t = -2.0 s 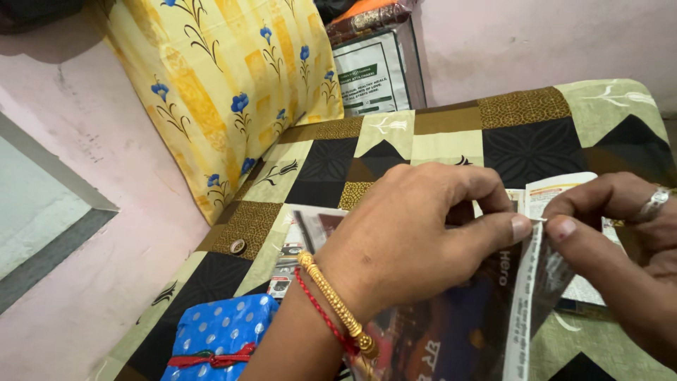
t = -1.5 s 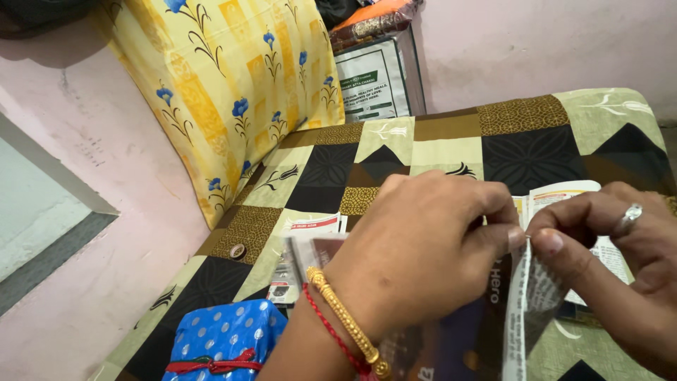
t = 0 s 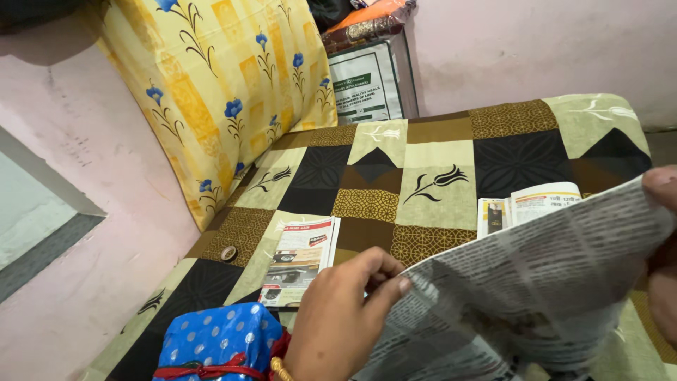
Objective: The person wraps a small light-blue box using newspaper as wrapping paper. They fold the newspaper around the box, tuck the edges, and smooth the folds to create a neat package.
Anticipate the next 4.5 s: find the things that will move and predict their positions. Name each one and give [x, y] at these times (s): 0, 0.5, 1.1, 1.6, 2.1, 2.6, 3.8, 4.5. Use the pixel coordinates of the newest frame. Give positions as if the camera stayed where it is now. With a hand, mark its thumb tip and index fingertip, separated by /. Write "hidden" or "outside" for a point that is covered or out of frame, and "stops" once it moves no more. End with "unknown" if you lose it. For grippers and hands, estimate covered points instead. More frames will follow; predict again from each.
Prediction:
newspaper sheet with blue scooter ad: [508, 302] [431, 303] [445, 317] [430, 318] [427, 257] [429, 269] [458, 315] [463, 327]
left hand: [406, 281]/[397, 275] [407, 284]/[408, 274] [394, 273]/[385, 268] [370, 255]/[368, 253] [437, 282]/[434, 277] [478, 299]/[470, 277] [443, 287]/[444, 256] [439, 282]/[442, 263]
right hand: [630, 183]/[624, 183] [446, 293]/[444, 235] [479, 258]/[481, 237] [464, 289]/[449, 273] [490, 261]/[480, 237] [502, 253]/[485, 238] [477, 295]/[465, 285] [471, 307]/[462, 288]

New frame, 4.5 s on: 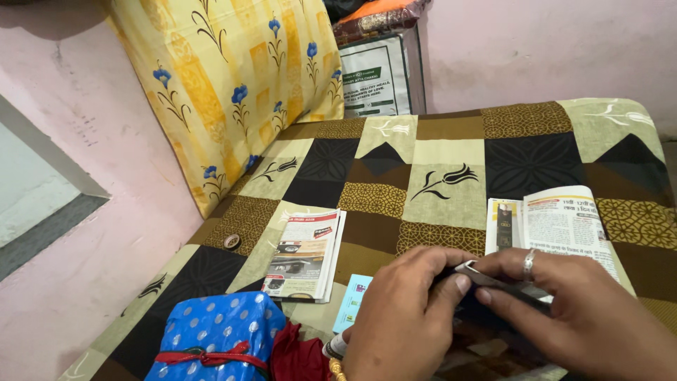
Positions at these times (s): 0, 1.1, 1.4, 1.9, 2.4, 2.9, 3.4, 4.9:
newspaper sheet with blue scooter ad: [481, 323] [468, 305] [447, 291] [498, 313] [491, 280] [501, 300] [501, 309] [488, 307]
left hand: [461, 276]/[464, 257] [407, 241]/[412, 233] [380, 241]/[397, 226] [467, 294]/[459, 280] [473, 293]/[469, 286] [470, 270]/[466, 271] [475, 278]/[469, 280] [422, 283]/[415, 270]
right hand: [488, 303]/[478, 283] [524, 297]/[528, 274] [538, 274]/[541, 261] [533, 287]/[514, 277] [512, 294]/[499, 279] [515, 279]/[506, 264] [521, 283]/[522, 265] [570, 242]/[575, 235]

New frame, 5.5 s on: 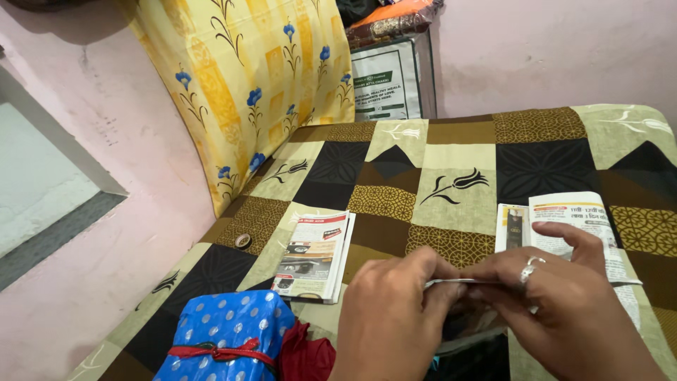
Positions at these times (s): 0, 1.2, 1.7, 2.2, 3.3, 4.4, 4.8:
newspaper sheet with blue scooter ad: [471, 312] [503, 327] [506, 330] [499, 328] [517, 308] [511, 332] [529, 337]
left hand: [457, 287]/[443, 281] [476, 289]/[471, 278] [465, 297]/[460, 288] [456, 303]/[452, 292] [425, 318]/[421, 309] [433, 321]/[418, 290] [519, 270]/[503, 262]
right hand: [477, 300]/[467, 276] [504, 280]/[500, 264] [529, 276]/[521, 272] [536, 266]/[535, 268] [582, 240]/[575, 232] [558, 247]/[553, 252] [524, 261]/[517, 260]

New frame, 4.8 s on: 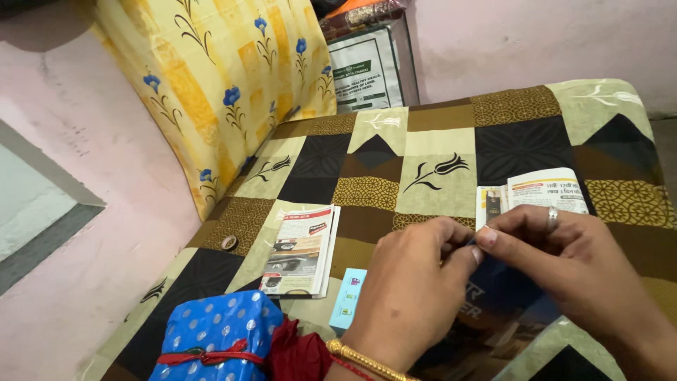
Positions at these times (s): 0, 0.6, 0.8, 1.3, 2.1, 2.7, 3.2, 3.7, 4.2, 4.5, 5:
newspaper sheet with blue scooter ad: [497, 312] [514, 313] [514, 308] [505, 310] [493, 308] [474, 309] [470, 320] [471, 308] [480, 304] [477, 302] [421, 283]
left hand: [480, 247]/[467, 241] [462, 264]/[456, 264] [448, 276]/[442, 276] [410, 293]/[408, 296] [368, 308]/[367, 312] [360, 277]/[350, 277] [452, 258]/[441, 260] [439, 273]/[431, 268] [399, 298]/[394, 301] [379, 303]/[377, 301] [318, 295]/[324, 295]
right hand: [493, 239]/[487, 238] [541, 205]/[536, 210] [554, 201]/[550, 205] [574, 195]/[565, 197] [584, 194]/[577, 197] [540, 208]/[533, 216] [472, 238]/[461, 244] [503, 222]/[498, 226] [557, 200]/[550, 203] [545, 207]/[544, 212] [503, 244]/[509, 248]

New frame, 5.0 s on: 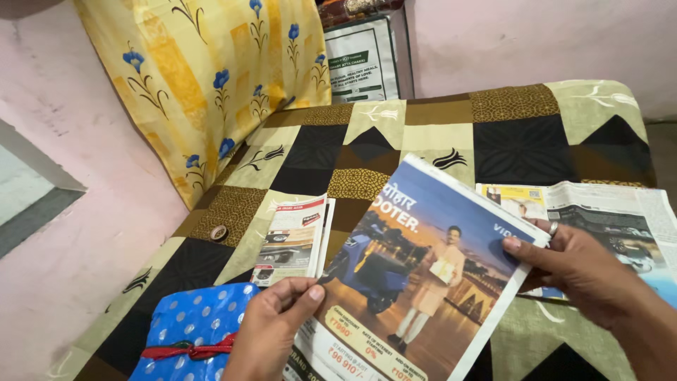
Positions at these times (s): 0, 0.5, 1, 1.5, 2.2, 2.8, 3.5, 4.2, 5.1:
newspaper sheet with blue scooter ad: [418, 280] [375, 295] [329, 265] [299, 234] [277, 230] stops
newspaper sheet with yellow ad and car ad: [587, 228] [587, 228] [587, 228] [587, 228] [587, 228] [589, 253] [559, 264] [524, 280] [454, 302]
small light-blue box: [385, 286] [385, 286] [385, 286] [385, 286] [385, 286] [375, 284] [374, 286] [385, 300] [329, 246]
left hand: [317, 291]/[323, 290] [305, 298]/[310, 290] [281, 301]/[264, 279] [287, 299]/[251, 281] [318, 304]/[303, 280] [396, 338]/[394, 295] [375, 336]/[371, 295] [342, 312]/[346, 320] [302, 292]/[310, 287]
right hand: [506, 243]/[510, 248] [412, 301]/[429, 287] [350, 256]/[361, 221] [315, 229]/[323, 205] [365, 267]/[363, 253] [511, 303]/[498, 260] [483, 294]/[485, 263] [440, 299]/[438, 276] [366, 366]/[358, 340]

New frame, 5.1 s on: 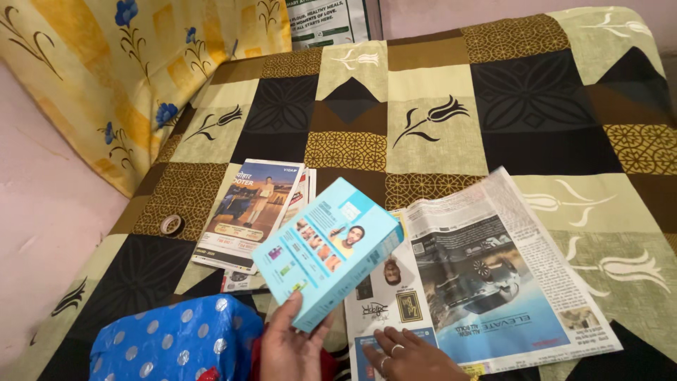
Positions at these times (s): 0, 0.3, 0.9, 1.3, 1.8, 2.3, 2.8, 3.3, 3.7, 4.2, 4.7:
newspaper sheet with yellow ad and car ad: [471, 280] [485, 284] [526, 292] [530, 255] [502, 273] [445, 282] [431, 279] [433, 282] [433, 282] [435, 279] [459, 273]
small light-blue box: [329, 252] [362, 270] [430, 289] [440, 294] [394, 272] [381, 261] [461, 266] [490, 275] [491, 275] stops
left hand: [292, 299]/[302, 287] [346, 309]/[347, 302] [427, 334]/[411, 327] [434, 337]/[409, 335] [388, 316]/[384, 310] [387, 306]/[370, 300] [491, 305]/[464, 318] [536, 316]/[503, 327] [487, 359]/[460, 352] [359, 321]/[323, 336] [418, 300]/[412, 295]
right hand: [379, 370]/[366, 340] [456, 282]/[451, 255] [502, 250]/[518, 219] [563, 226]/[589, 169] [540, 241]/[563, 254] [482, 254]/[489, 260] [526, 252]/[520, 270] [529, 224]/[556, 227] [455, 272]/[474, 227] [458, 273]/[478, 229] [459, 269]/[479, 229]

